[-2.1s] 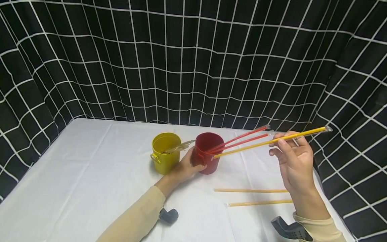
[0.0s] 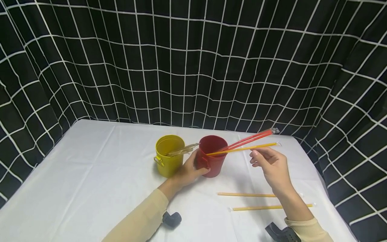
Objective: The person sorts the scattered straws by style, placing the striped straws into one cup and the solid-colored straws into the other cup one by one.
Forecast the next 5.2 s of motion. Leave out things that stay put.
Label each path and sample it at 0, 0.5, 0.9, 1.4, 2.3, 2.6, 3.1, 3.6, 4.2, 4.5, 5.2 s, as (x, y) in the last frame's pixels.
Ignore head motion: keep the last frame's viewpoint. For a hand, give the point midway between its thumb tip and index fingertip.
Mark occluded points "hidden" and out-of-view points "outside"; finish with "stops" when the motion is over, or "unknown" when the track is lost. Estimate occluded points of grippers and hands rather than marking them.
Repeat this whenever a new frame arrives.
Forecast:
yellow wrapped straw: (257, 195) (257, 195) (257, 195) (257, 195) (257, 195) (257, 195) (256, 193) (246, 178) (257, 160) (268, 152) (280, 148)
right hand: (254, 148) (250, 150) (245, 155) (239, 161) (241, 181) (246, 188) (247, 187) (245, 172) (257, 155) (268, 149) (288, 142)

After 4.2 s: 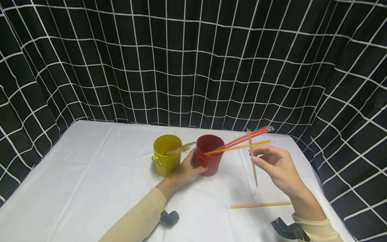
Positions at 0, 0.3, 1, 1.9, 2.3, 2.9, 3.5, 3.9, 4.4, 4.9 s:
yellow wrapped straw: (252, 157) (263, 149) (274, 146) (261, 145) (252, 147) (244, 148) (241, 144) stops
right hand: (253, 153) (263, 147) (282, 140) (266, 141) (257, 143) (249, 146) (246, 145) (246, 145) (244, 149) (250, 170)

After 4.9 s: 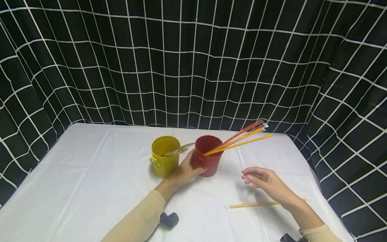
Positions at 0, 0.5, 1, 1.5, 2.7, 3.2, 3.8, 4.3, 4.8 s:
yellow wrapped straw: (267, 204) (267, 204) (270, 204) (261, 194) (244, 150) (256, 141) (261, 139) (259, 139) (260, 136)
right hand: (248, 170) (259, 194) (258, 198) (256, 187) (244, 144) (256, 132) (267, 126) (266, 127) (270, 128)

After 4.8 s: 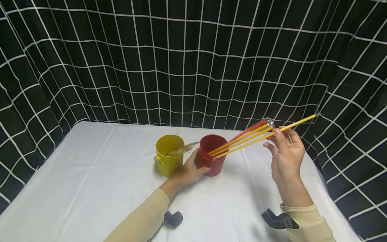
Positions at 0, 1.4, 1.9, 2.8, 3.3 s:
yellow wrapped straw: (266, 136) (246, 140) (239, 145) (239, 140) (240, 140)
right hand: (276, 127) (248, 139) (240, 143) (243, 141) (244, 141)

